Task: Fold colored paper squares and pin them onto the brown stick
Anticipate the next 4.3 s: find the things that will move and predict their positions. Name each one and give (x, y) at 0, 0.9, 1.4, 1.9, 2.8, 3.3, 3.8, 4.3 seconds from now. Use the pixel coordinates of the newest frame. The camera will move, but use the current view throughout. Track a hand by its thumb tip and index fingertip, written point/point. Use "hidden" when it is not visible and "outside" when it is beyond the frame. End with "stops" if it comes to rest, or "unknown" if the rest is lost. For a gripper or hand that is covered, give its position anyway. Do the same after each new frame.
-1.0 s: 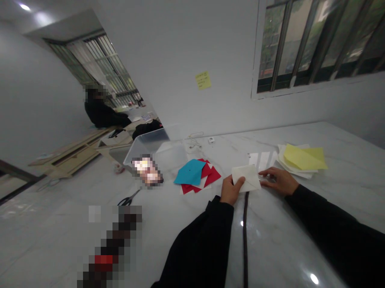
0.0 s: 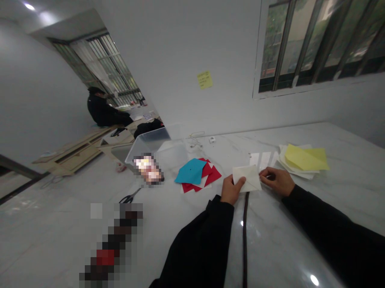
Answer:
small dark pin: (260, 174) (260, 173) (260, 175) (256, 180) stops
left hand: (245, 177)/(245, 175) (246, 177)/(246, 175) (247, 177)/(246, 175) (250, 179)/(250, 176) (252, 179)/(251, 176) (254, 180)/(253, 176) (254, 180)/(253, 177) (255, 181)/(253, 181)
right hand: (261, 177)/(263, 179) (261, 174)/(261, 176) (262, 173)/(262, 173) (256, 181)/(257, 181) stops

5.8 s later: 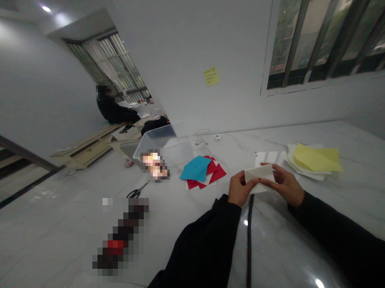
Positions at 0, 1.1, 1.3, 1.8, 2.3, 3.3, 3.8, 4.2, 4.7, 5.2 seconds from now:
white folded paper square: (259, 178) (269, 175) (266, 177) (270, 181) (269, 176) (274, 177) (269, 181) stops
long brown stick: (249, 237) (241, 201) (239, 217) (244, 225) (235, 219) (239, 218) (236, 225) (236, 225) (235, 225) (238, 229)
small dark pin: (259, 180) (270, 175) (267, 179) hidden hidden hidden hidden hidden hidden (267, 180)
left hand: (262, 180)/(258, 174) (247, 182)/(247, 171) (251, 182)/(250, 167) (260, 186)/(256, 167) (256, 178)/(257, 171) (261, 184)/(261, 178) (260, 186)/(261, 180) (260, 186)/(260, 180) (260, 187)/(259, 180) (264, 190)/(264, 179)
right hand: (261, 181)/(260, 167) (270, 176)/(267, 172) (269, 180)/(265, 175) (269, 181)/(268, 181) (272, 179)/(271, 178) (272, 181)/(270, 178) (270, 182)/(269, 180) (270, 182)/(268, 181) (270, 183)/(266, 180) (270, 180)/(264, 176)

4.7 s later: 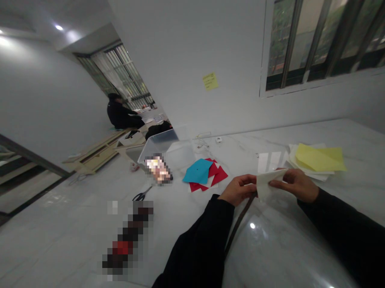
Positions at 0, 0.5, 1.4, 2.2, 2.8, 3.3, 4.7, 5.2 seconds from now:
white folded paper square: (268, 182) (268, 183) (270, 176) (272, 178) (268, 179) (269, 181) (255, 151) (271, 160)
long brown stick: (235, 226) (239, 230) (236, 227) (238, 214) (237, 218) (238, 222) (235, 199) (241, 204)
small dark pin: hidden (268, 181) (271, 176) hidden hidden (268, 181) (256, 151) (269, 160)
left hand: (260, 188)/(260, 181) (264, 191)/(265, 180) (255, 181)/(254, 175) (260, 182)/(260, 176) (261, 184)/(260, 179) (261, 189)/(261, 183) (248, 172)/(244, 168) (254, 180)/(252, 176)
right hand: (270, 184)/(267, 181) (270, 182)/(265, 177) (273, 177)/(269, 175) (271, 177)/(270, 178) (269, 178)/(269, 177) (269, 182)/(267, 184) (262, 183)/(261, 193) (276, 168)/(277, 178)

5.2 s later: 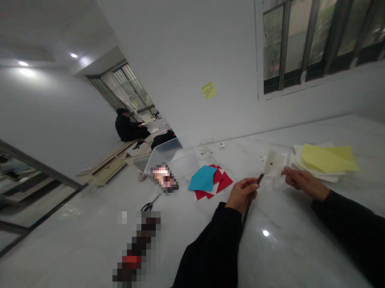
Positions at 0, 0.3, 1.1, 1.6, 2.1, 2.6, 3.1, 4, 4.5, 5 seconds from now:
white folded paper square: (274, 163) (265, 161) (270, 165) (268, 164) (271, 166) stops
right hand: (280, 171)/(283, 181) (274, 179)/(280, 190) (280, 172)/(280, 164) (280, 172)/(282, 179) (280, 172)/(279, 168) unknown

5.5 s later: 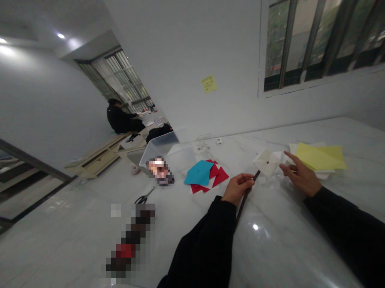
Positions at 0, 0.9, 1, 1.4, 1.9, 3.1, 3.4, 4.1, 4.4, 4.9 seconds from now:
white folded paper square: (267, 162) (269, 162) (270, 164) (253, 151) (243, 160) (251, 177) (258, 180) (261, 172) (262, 172) (261, 178)
long brown stick: (241, 206) (241, 207) (242, 208) (241, 200) (289, 218) (277, 238) (267, 239) (266, 232) (273, 233) (273, 233)
small dark pin: (268, 162) (269, 163) (270, 164) (253, 151) (242, 162) (251, 177) (257, 179) (264, 172) (264, 172) (260, 179)
left hand: (257, 183)/(254, 178) (257, 184)/(255, 179) (258, 185)/(255, 179) (248, 176)/(246, 169) (261, 187)/(258, 182) (251, 175)/(251, 173) (256, 179)/(258, 176) (245, 173)/(242, 171) (248, 171)/(239, 164) (259, 187)/(257, 174)
right hand: (281, 164)/(282, 160) (282, 163)/(286, 152) (281, 163)/(283, 161) (277, 169)/(280, 181) (258, 194)/(260, 203) (260, 181)/(260, 186) (259, 186)/(259, 185) (264, 179)/(269, 179) (266, 177)/(268, 176) (264, 182)/(266, 167)

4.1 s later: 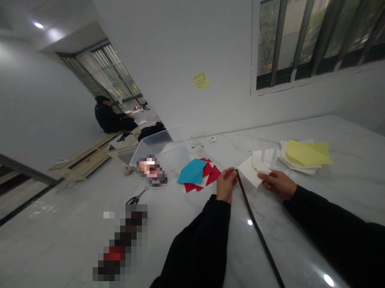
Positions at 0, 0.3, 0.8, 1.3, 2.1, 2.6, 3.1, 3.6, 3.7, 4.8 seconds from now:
white folded paper square: (253, 170) (254, 170) (253, 176) (247, 181) (248, 183) (249, 183) (251, 184) (249, 180) (249, 180) (247, 174)
small dark pin: (256, 170) (256, 170) (252, 177) (252, 180) (253, 183) (254, 183) (259, 176) (260, 168) (260, 165) hidden
left hand: (237, 171)/(235, 169) (240, 170)/(232, 163) (251, 184)/(249, 172) (250, 181)/(239, 164) (251, 180)/(248, 178) (253, 180)/(249, 179) (252, 180)/(249, 179) (243, 174)/(243, 175) (242, 175)/(242, 175) (235, 170)/(237, 174)
right hand: (256, 176)/(261, 176) (258, 175)/(260, 173) (256, 179)/(258, 164) (255, 182)/(253, 179) (256, 184)/(256, 184) (256, 185)/(258, 185) (260, 176)/(263, 177) (264, 166)/(264, 168) (263, 164)/(263, 166) (257, 174)/(259, 165)

